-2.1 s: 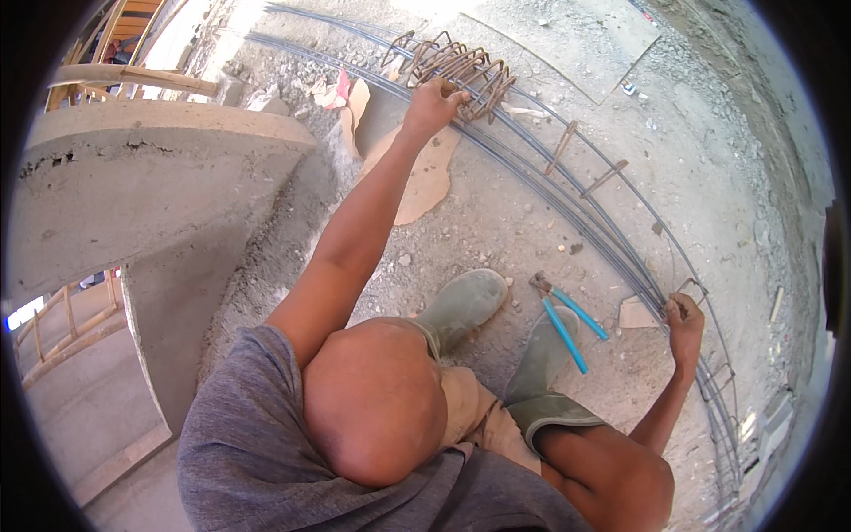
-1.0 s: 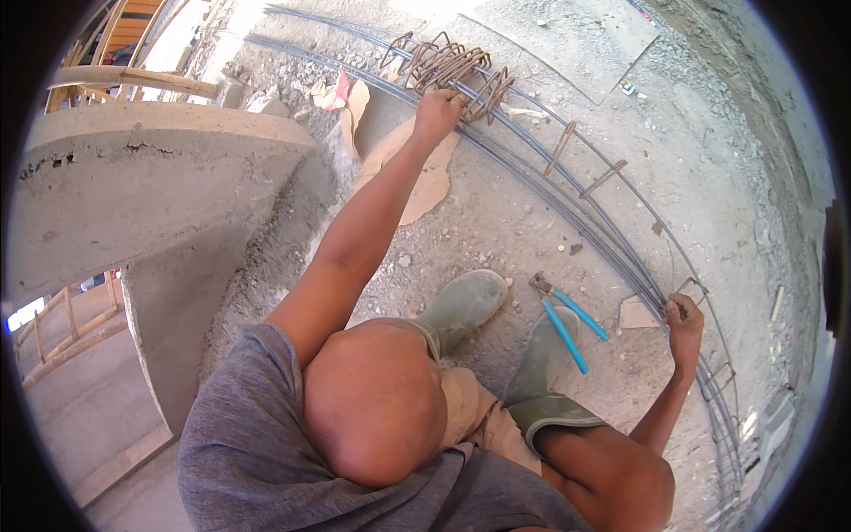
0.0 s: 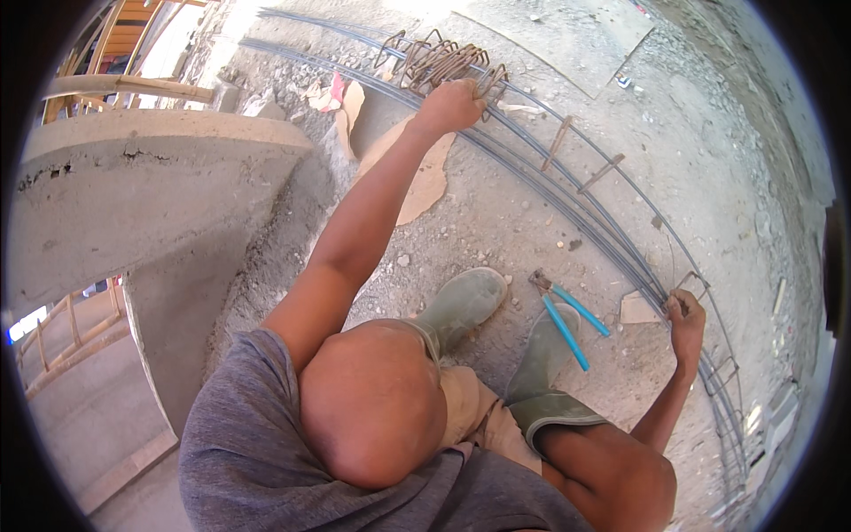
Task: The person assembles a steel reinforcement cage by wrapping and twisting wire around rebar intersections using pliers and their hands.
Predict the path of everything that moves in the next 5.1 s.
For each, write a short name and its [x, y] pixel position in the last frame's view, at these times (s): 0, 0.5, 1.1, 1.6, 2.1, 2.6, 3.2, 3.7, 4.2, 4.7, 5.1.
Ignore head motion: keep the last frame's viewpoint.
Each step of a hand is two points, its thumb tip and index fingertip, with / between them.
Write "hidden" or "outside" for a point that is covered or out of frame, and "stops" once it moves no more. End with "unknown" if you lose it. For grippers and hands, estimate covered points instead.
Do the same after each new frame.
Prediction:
thin tie wire: [672, 266] [671, 267] [672, 267] [674, 269] [674, 271] [665, 253] [617, 230] [619, 236] [659, 207] [615, 222] [635, 205]
rusty rectangular stirrup: [489, 89] [494, 97] [496, 103] [506, 98] [522, 106] stops
left hand: [485, 102]/[469, 99] [477, 109]/[471, 107] [494, 122]/[473, 118] [481, 112]/[471, 114] [471, 107]/[464, 102] [558, 129]/[537, 129] [587, 161]/[569, 151] [591, 170]/[574, 165] [592, 152]/[590, 130] [593, 150]/[615, 146] [584, 143]/[611, 146]
right hand: [671, 299]/[670, 296] [671, 301]/[670, 297] [672, 301]/[671, 296] [672, 302]/[672, 298] [672, 302]/[671, 298] [655, 277]/[646, 270] [612, 267]/[603, 259] [615, 276]/[606, 267] [650, 240]/[643, 230] [612, 238]/[599, 227] [624, 229]/[611, 218]

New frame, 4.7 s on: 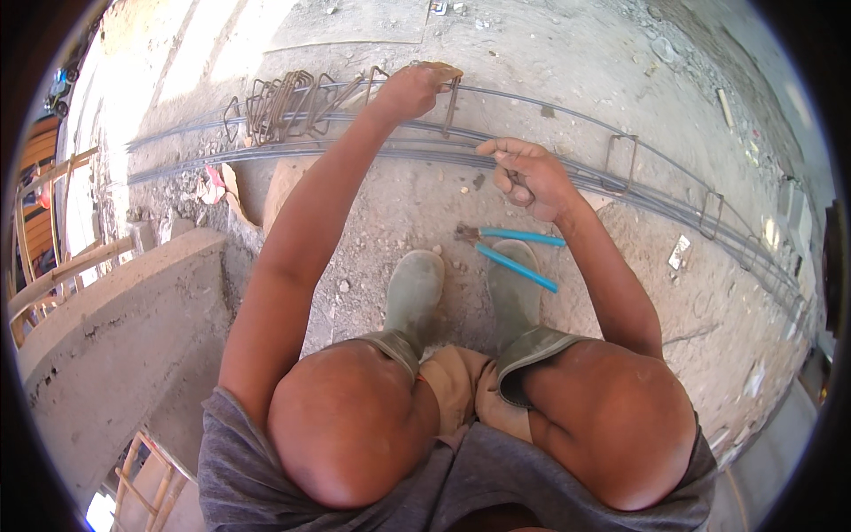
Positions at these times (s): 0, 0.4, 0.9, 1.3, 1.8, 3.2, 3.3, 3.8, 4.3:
thin tie wire: [493, 138] [505, 111] [519, 79] [524, 89] [525, 95] [525, 99] [523, 99] hidden hidden
bunch of rusty stirrups: [279, 108] [279, 108] [279, 108] [279, 108] [279, 108] [269, 105] [268, 108] [260, 116] [268, 106]
left hand: [442, 87]/[461, 70] [430, 88]/[457, 72] [369, 60]/[359, 39] [255, 139]/[248, 131] [231, 115]/[223, 122] [253, 116]/[259, 134] [245, 116]/[258, 131] [239, 125]/[245, 138] [248, 115]/[255, 132]
right hand: [499, 156]/[481, 153] [507, 139]/[491, 137] [534, 99]/[537, 95] [539, 102]/[543, 102] [542, 107]/[540, 104] [527, 104]/[538, 103] [522, 104]/[533, 102] [523, 107]/[541, 107] [520, 104]/[542, 106]

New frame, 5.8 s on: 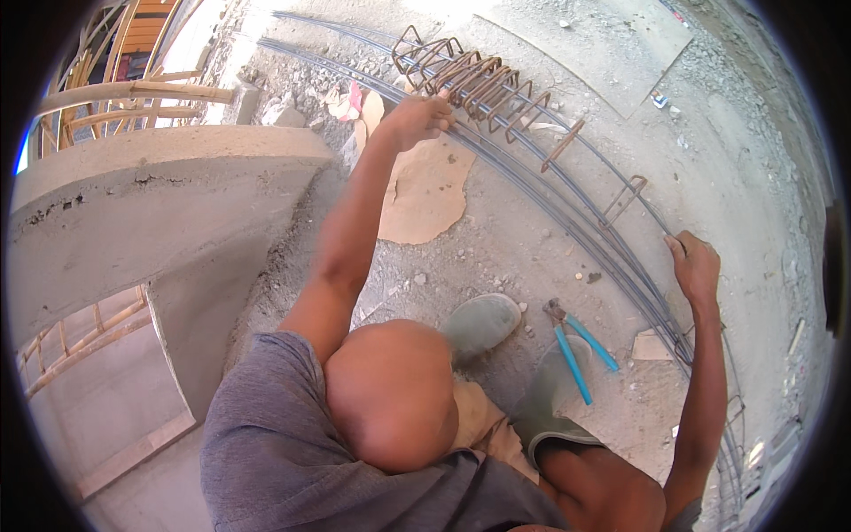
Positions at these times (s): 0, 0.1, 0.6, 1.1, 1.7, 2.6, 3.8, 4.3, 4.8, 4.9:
rusty rectangular stirrup: [527, 117] [527, 117] [523, 115] [516, 123] [542, 133] stops
left hand: [447, 101]/[450, 113] [480, 114]/[486, 129] [508, 117]/[501, 132] [490, 118]/[485, 129] [545, 108]/[557, 89] [553, 128]/[575, 116] [580, 216]/[572, 196] [593, 213]/[573, 194] [617, 178]/[641, 163] [610, 180]/[640, 172]
right hand: [668, 237]/[679, 247] [667, 235]/[678, 245] [666, 238]/[678, 250] [667, 226]/[677, 236] [662, 236]/[671, 243] [660, 235]/[668, 245] [664, 227]/[673, 238] [665, 228]/[675, 240] [682, 222]/[684, 222] [688, 224]/[685, 220]

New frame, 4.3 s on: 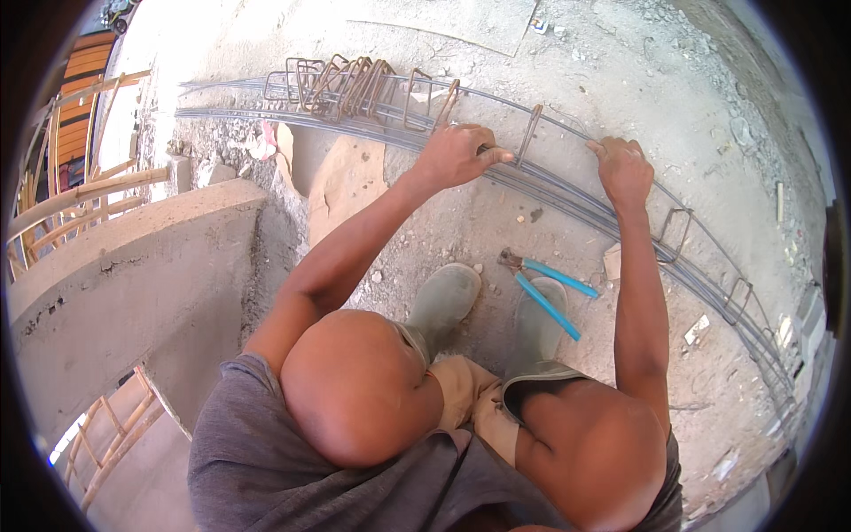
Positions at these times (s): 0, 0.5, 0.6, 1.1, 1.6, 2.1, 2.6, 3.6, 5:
thin tie wire: hidden [601, 101] [609, 102] [569, 154] [564, 148] [528, 164] [524, 139] [522, 108] [560, 114]
left hand: [509, 154]/[487, 145] [522, 113]/[541, 90] [519, 118]/[545, 100] [548, 103]/[517, 115] [550, 106]/[513, 114] [542, 112]/[504, 114] [546, 117]/[501, 112] [536, 109]/[531, 110] [545, 114]/[541, 111]
right hand: [592, 143]/[608, 152] [604, 130]/[609, 130] [609, 129]/[607, 127] [575, 160]/[562, 158] [569, 171]/[556, 175] [530, 183]/[519, 189] [520, 160]/[515, 163] [532, 113]/[525, 118] [573, 131]/[584, 123]

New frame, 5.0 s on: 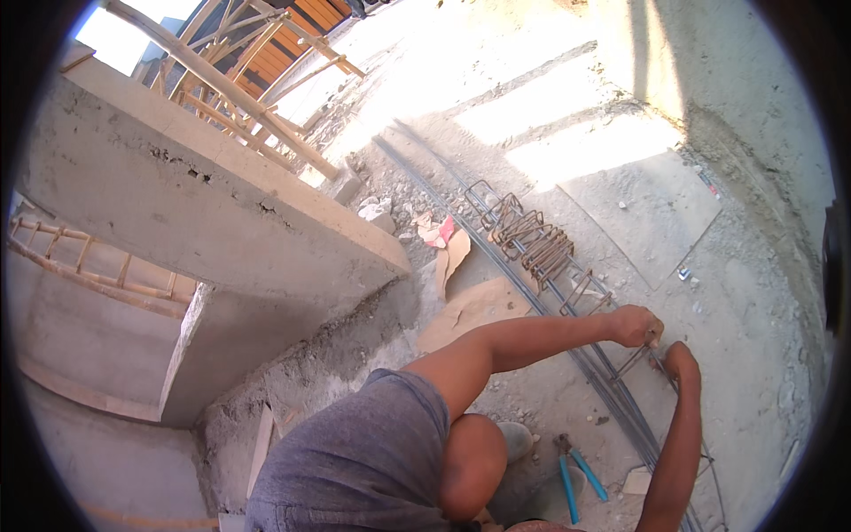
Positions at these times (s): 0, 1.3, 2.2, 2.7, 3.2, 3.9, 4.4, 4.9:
blue-handled pliers: [574, 471] [574, 471] [574, 471] [574, 471] [574, 471] [574, 471] [579, 462] [645, 427]
left hand: [652, 346]/[650, 342] [655, 339]/[648, 334] [648, 348]/[644, 343] [644, 345]/[640, 344] [642, 340]/[642, 339] [650, 343]/[640, 327] [650, 343]/[646, 331] [649, 356]/[644, 333]
right hand: [660, 365]/[671, 361] [632, 371]/[638, 377] [667, 329]/[672, 332] [668, 348]/[666, 350] [661, 359]/[661, 362] [631, 401]/[656, 378] [587, 491]/[591, 476] [625, 471]/[638, 449]

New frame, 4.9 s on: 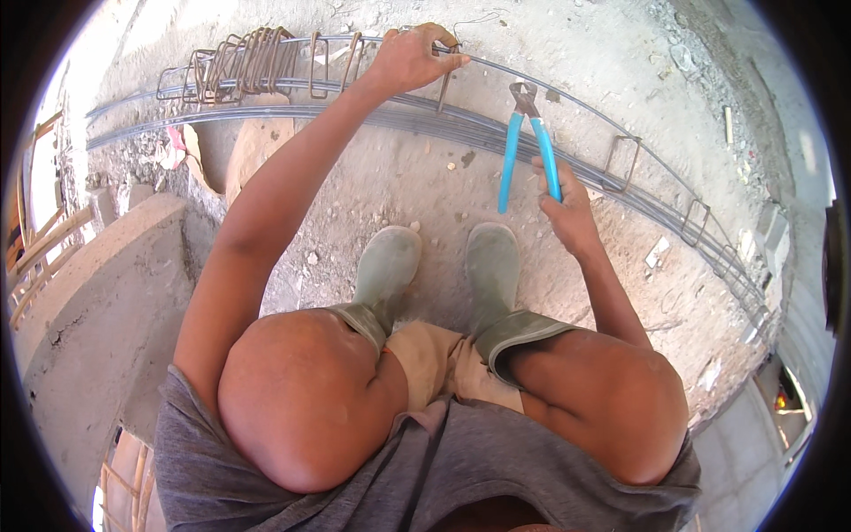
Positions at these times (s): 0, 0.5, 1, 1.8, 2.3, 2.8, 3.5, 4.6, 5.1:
blue-handled pliers: [529, 138] [549, 86] [516, 20] [510, 23] [522, 18] [533, 46] [538, 28] [543, 25] [547, 30]
thin tie wire: [465, 29] [465, 29] [465, 29] [452, 43] [450, 48] [447, 53] [437, 51] [458, 41] [444, 42]
long steel rebar cage: [441, 104] [437, 103] [438, 103] [438, 99] [452, 118] stops
left hand: [470, 63]/[447, 46] [466, 65]/[451, 33] [467, 71]/[452, 14] [466, 67]/[459, 22] [535, 56]/outside [549, 49]/[556, 1] [578, 37]/[570, 2] [552, 36]/[551, 5] [562, 35]/outside
right hand: [545, 197]/[540, 166] [578, 130]/[569, 123] [562, 17]/outside [555, 14]/[533, 2] [573, 17]/[569, 19] [571, 63]/[568, 59] [599, 30]/[597, 26] [579, 7]/[580, 5] [576, 2]/outside

